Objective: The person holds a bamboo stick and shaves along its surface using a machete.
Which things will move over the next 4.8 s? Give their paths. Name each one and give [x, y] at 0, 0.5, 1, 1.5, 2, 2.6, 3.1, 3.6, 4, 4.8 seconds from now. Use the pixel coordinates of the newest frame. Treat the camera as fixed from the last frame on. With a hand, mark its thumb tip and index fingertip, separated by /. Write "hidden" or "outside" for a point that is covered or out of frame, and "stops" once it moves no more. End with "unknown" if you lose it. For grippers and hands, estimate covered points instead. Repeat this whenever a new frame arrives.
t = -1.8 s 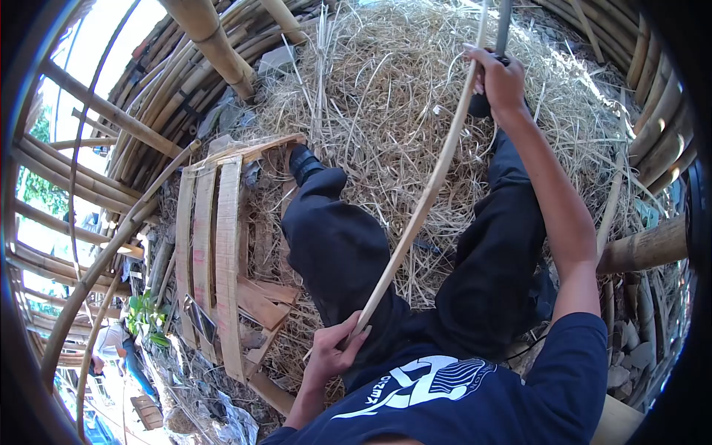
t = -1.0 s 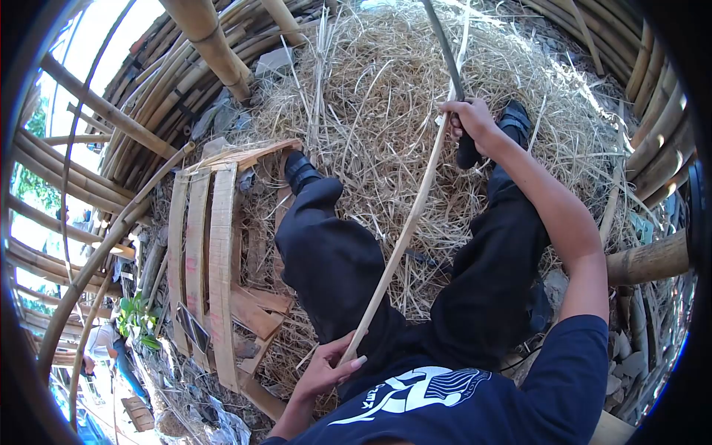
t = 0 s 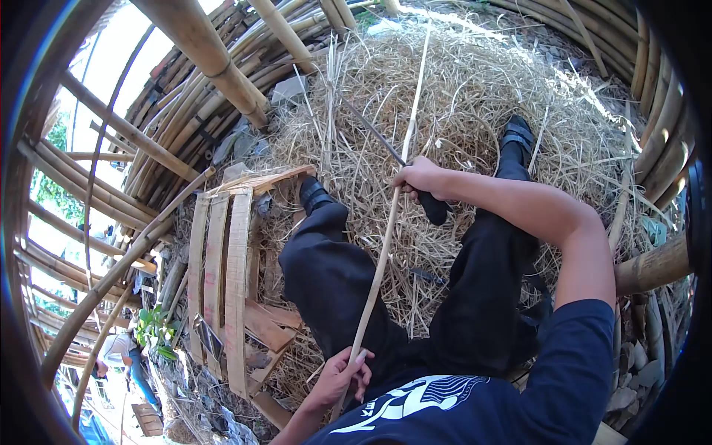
thin bamboo stick: [393, 214] [364, 213] [360, 206] [413, 204] [419, 200] [428, 203] [426, 205] [390, 190] [386, 179] [385, 207]
machete with black handle: [393, 154] [356, 154] [353, 136] [420, 123] [424, 119] [434, 131] [428, 141] [430, 129] [408, 134] [394, 186]
left hand: [362, 354]/[370, 358] [357, 365]/[361, 371] [344, 359]/[352, 364] [369, 330]/[377, 344] [386, 304]/[401, 317] [401, 274]/[410, 287] [398, 276]/[406, 290] [373, 236]/[383, 250] [371, 216]/[388, 220] [376, 232]/[384, 244]
right hand: [393, 182]/[399, 188] [360, 187]/[370, 192] [356, 173]/[366, 177] [417, 156]/[422, 161] [422, 152]/[429, 159] [431, 155]/[445, 163] [429, 163]/[443, 171] [426, 156]/[452, 160] [439, 163]/[450, 158] [446, 196]/[449, 189]

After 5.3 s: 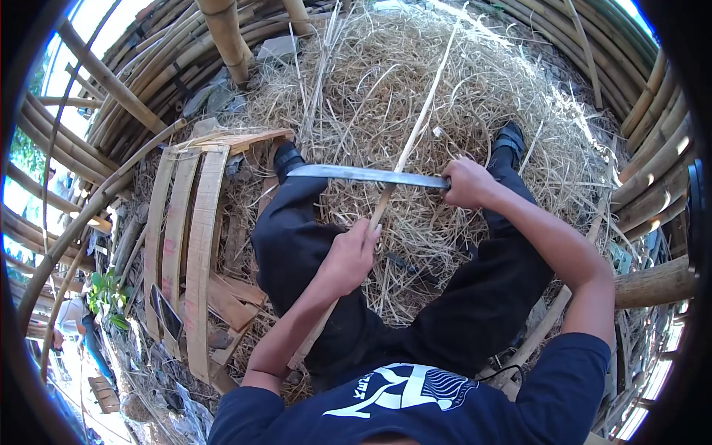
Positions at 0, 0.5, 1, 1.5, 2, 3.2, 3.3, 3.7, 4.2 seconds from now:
thin bamboo stick: [386, 195] [385, 199] [386, 196] [385, 198] [389, 197] [396, 194] [395, 196] [398, 194] [401, 192]
machete with black handle: [392, 177] [395, 180] [443, 126] [392, 178] [403, 178] [390, 171] [392, 168] [429, 136] [448, 124]
left hand: [378, 230]/[370, 239] [372, 241]/[364, 244] [364, 247]/[356, 248] [367, 249]/[370, 211] [367, 250]/[371, 213] [372, 252]/[380, 213] stops
right hand: [448, 192]/[447, 184] [449, 196]/[450, 189] [473, 161]/[481, 157] [448, 196]/[446, 187] [457, 188]/[456, 183] [442, 188]/[443, 181] [444, 184]/[445, 178] [465, 174]/[468, 170] [468, 164]/[474, 165]

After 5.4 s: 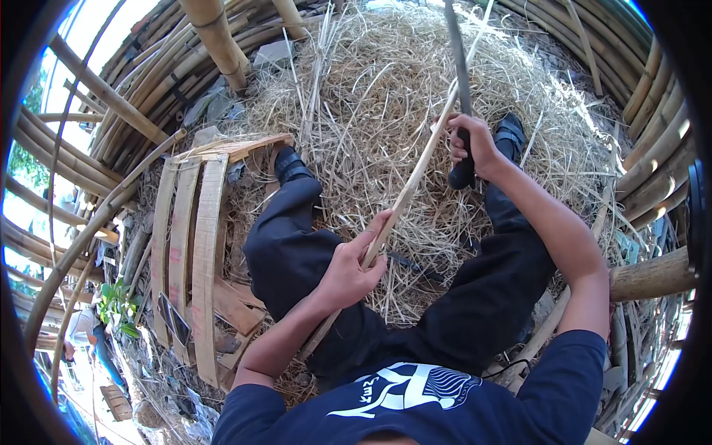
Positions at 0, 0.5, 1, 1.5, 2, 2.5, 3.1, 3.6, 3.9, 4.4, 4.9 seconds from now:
thin bamboo stick: [412, 185] [414, 188] [397, 205] [394, 209] [389, 216] [394, 204] [386, 210] [385, 214] [393, 208] [390, 209] [388, 202]
machete with black handle: [463, 89] [462, 90] [420, 119] [410, 152] [384, 193] [372, 215] [435, 136] [384, 199] [451, 126] [446, 122] [381, 179]
left hand: [381, 261]/[385, 213] [398, 259]/[387, 215] [393, 231]/[400, 235] [391, 227]/[397, 240] [385, 238]/[382, 239] [383, 236]/[383, 233] [378, 242]/[378, 238] [379, 244]/[378, 230] [377, 248]/[376, 235] [376, 251]/[373, 235] [385, 239]/[382, 227]
right hand: [449, 120]/[442, 122] [439, 121]/[446, 134] [397, 162]/[406, 175] [399, 176]/[407, 190] [409, 215]/[433, 225] [407, 231]/[430, 236] [442, 171]/[466, 184] [442, 203]/[440, 196] [472, 166]/[480, 162] [477, 158]/[479, 151] [435, 206]/[431, 199]

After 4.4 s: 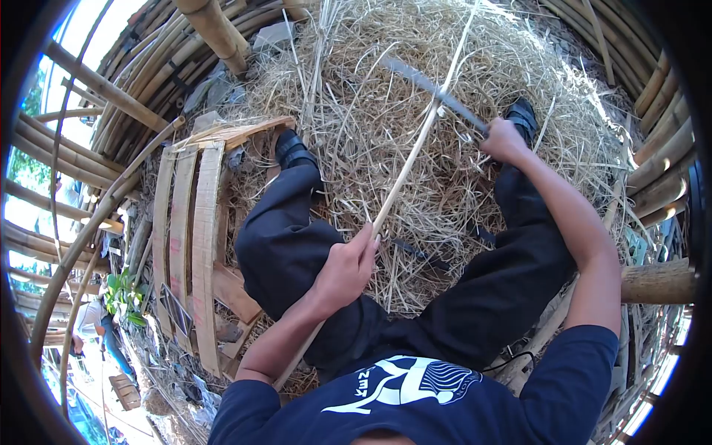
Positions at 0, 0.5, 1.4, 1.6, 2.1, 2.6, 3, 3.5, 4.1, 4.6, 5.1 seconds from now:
thin bamboo stick: [392, 198] [390, 191] [378, 200] [389, 204] [393, 207] [406, 211] [388, 202] [370, 171] [375, 169] [378, 159] [374, 169]
machete with black handle: [454, 105] [383, 166] [386, 164] [502, 127] [447, 132] [422, 137] [406, 146] [399, 126] [373, 157] [370, 164] [397, 124]
left hand: [376, 243]/[374, 225] [386, 231]/[383, 217] [380, 235]/[380, 213] [371, 271]/[378, 254] [393, 251]/[393, 227] [404, 266]/[404, 255] [390, 236]/[382, 251] [376, 190]/[357, 200] [370, 185]/[356, 189] [369, 190]/[355, 192] [363, 194]/[353, 196]
right hand: [486, 144]/[488, 137] [440, 196]/[436, 187] [447, 177]/[449, 169] [506, 131]/[513, 138] [436, 156]/[455, 170] [411, 161]/[422, 171] [418, 182]/[439, 192] [435, 164]/[452, 164] [411, 173]/[435, 166] [418, 177]/[433, 179] [425, 141]/[437, 151]

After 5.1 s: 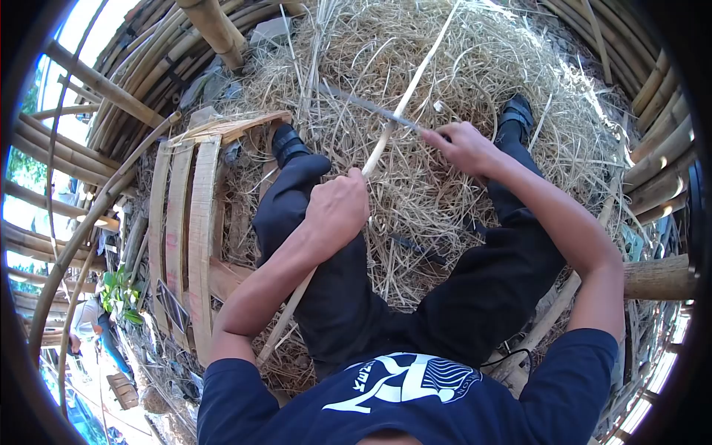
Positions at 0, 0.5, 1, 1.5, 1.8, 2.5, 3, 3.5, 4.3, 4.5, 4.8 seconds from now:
machete with black handle: [395, 118] [387, 125] [437, 94] [428, 77] [429, 71] [436, 74] [415, 87] [444, 71] [417, 88] [437, 73] [396, 102]
left hand: [360, 187]/[350, 189] [359, 187]/[349, 189] [373, 192]/[361, 186] [362, 192]/[359, 168] [359, 195]/[358, 169] [356, 202]/[359, 177] [364, 192]/[363, 165] stops
right hand: [422, 135]/[434, 145] [427, 134]/[443, 152] [447, 113]/[457, 122] [441, 87]/[447, 106] [442, 80]/[446, 88] [449, 91]/[447, 79] [441, 106]/[431, 92] [456, 84]/[455, 75] [440, 101]/[433, 88] [450, 89]/[447, 79] [423, 114]/[416, 103]

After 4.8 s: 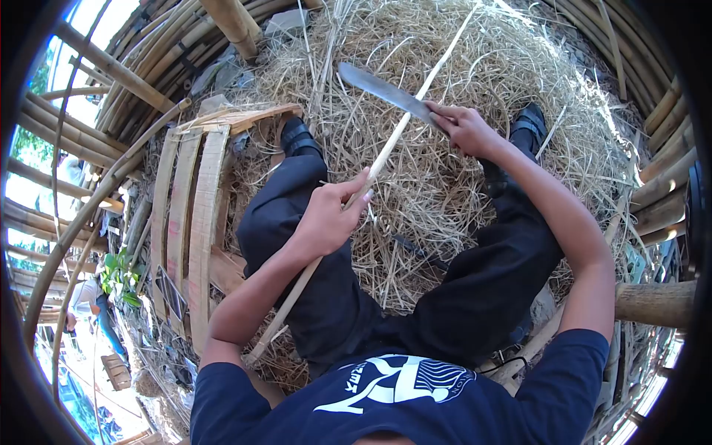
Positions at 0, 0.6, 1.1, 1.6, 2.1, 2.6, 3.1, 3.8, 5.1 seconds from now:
thin bamboo stick: [378, 165] [381, 161] [382, 160] [383, 159] [382, 157] [379, 155] [375, 153] [381, 148] [379, 148]
machete with black handle: [409, 103] [427, 92] [433, 88] [442, 81] [450, 81] [419, 100] [408, 100] [424, 91] [403, 100]
left hand: [367, 196]/[367, 168] [369, 197]/[368, 172] [370, 192]/[370, 162] [374, 188]/[374, 160] [371, 186]/[372, 159] [371, 181]/[372, 156] [365, 183]/[366, 159] [373, 174]/[372, 150] [373, 169]/[372, 144]
right hand: [436, 118]/[430, 106] [450, 112]/[445, 96] [454, 107]/[450, 94] [460, 97]/[460, 92] [459, 99]/[460, 88] [440, 119]/[436, 108] [432, 119]/[429, 113] [435, 107]/[436, 110] [424, 116]/[428, 122]

